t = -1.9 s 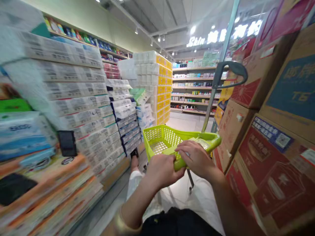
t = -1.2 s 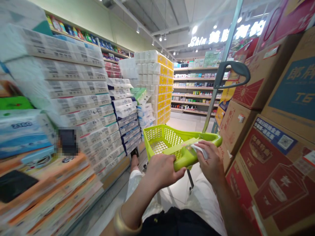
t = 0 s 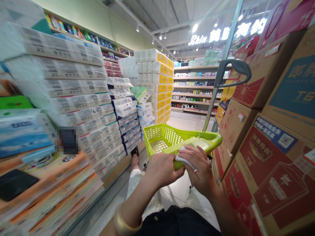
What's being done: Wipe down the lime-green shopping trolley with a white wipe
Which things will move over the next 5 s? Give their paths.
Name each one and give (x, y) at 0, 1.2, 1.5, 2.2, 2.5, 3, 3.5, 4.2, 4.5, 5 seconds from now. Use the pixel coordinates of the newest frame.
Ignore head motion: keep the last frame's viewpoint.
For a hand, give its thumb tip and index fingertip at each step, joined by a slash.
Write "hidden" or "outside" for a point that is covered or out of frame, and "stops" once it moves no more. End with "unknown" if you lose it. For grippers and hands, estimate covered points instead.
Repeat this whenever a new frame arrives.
white wipe: (184, 159) (189, 148) (194, 140) (189, 144) (197, 141) (196, 147) (196, 152) (190, 156) (194, 155) (199, 154)
right hand: (185, 160)/(178, 157) (187, 145)/(182, 144) (192, 138)/(187, 140) (190, 141)/(184, 143) (197, 139)/(192, 140) (196, 146)/(191, 144) (196, 152)/(191, 147) (190, 159)/(185, 154) (193, 158)/(188, 153) (197, 156)/(193, 152)

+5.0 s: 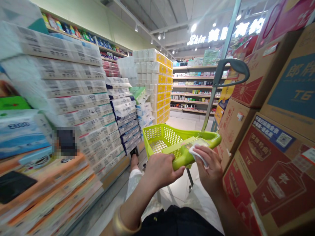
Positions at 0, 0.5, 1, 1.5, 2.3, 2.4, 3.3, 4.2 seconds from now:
white wipe: (198, 154) (197, 154) (198, 152) (199, 150) (204, 149) (202, 150) (209, 146) (209, 148)
right hand: (196, 156)/(192, 151) (196, 156)/(191, 151) (198, 153)/(194, 148) (199, 151)/(195, 147) (203, 149)/(199, 145) (202, 150)/(198, 145) (209, 145)/(204, 141) (208, 148)/(205, 143)

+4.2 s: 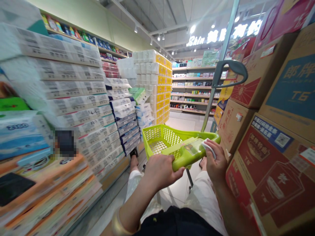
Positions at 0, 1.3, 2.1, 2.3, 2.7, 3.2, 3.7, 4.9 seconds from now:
white wipe: (209, 148) (202, 153) (212, 145) (213, 144) (215, 141) (215, 141) (212, 141) (185, 146)
left hand: (183, 168)/(171, 166) (184, 168)/(171, 166) (183, 168)/(171, 166) (183, 168)/(171, 166) (184, 167)/(171, 165) (183, 168)/(171, 165) (175, 160)/(164, 162) (179, 148)/(179, 141)
right hand: (208, 149)/(204, 143) (200, 155)/(198, 149) (211, 145)/(207, 141) (212, 144)/(208, 140) (215, 141)/(211, 137) (215, 140)/(212, 137) (212, 141)/(209, 138) (183, 146)/(183, 142)

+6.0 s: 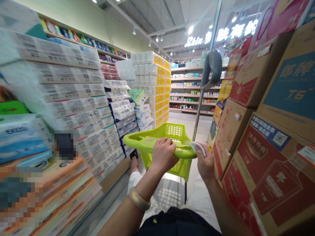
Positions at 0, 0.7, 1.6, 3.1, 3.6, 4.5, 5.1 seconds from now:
white wipe: (198, 147) (189, 156) (188, 158) (187, 159) (186, 159) (193, 157) (187, 156)
right hand: (197, 147)/(193, 145) (189, 156)/(184, 151) (186, 157)/(182, 153) (185, 158)/(180, 154) (184, 158)/(179, 154) (191, 158)/(186, 153) (188, 158)/(182, 156)

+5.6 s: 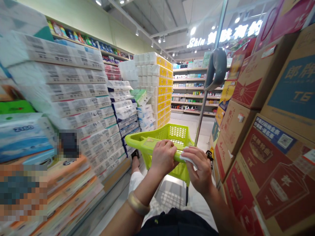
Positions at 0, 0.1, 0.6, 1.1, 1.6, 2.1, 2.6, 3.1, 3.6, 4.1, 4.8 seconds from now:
white wipe: (188, 159) (192, 155) (191, 156) (193, 159) (194, 159) (197, 157) (199, 155) (200, 154) (198, 155) (202, 151) (199, 156)
right hand: (188, 160)/(182, 157) (191, 154)/(185, 151) (189, 156)/(184, 152) (190, 159)/(185, 154) (191, 159)/(187, 154) (195, 156)/(190, 152) (197, 155)/(192, 151) (198, 154)/(194, 151) (196, 155)/(193, 151) (200, 150)/(197, 147) (198, 156)/(193, 153)

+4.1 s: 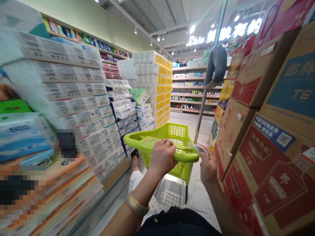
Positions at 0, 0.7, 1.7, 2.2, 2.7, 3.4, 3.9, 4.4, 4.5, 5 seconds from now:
right hand: (199, 149)/(196, 145) (197, 155)/(193, 152) (200, 155)/(196, 151) (202, 156)/(198, 150) (202, 157)/(197, 151) (202, 157)/(198, 149) (201, 156)/(198, 149) (199, 158)/(194, 153) stops

